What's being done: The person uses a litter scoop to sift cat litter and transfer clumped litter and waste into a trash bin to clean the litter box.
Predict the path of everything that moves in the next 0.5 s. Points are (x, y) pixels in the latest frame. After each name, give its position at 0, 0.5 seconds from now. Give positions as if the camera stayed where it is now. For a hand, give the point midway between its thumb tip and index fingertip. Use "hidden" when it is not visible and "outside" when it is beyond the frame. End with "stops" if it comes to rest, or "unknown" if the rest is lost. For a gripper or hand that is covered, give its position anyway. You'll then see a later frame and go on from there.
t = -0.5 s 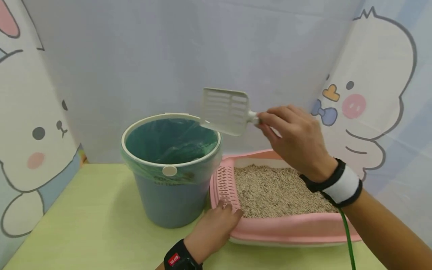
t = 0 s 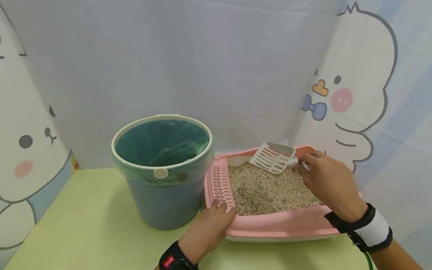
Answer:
white slotted litter scoop: (277, 158) (280, 194)
right hand: (299, 164) (302, 195)

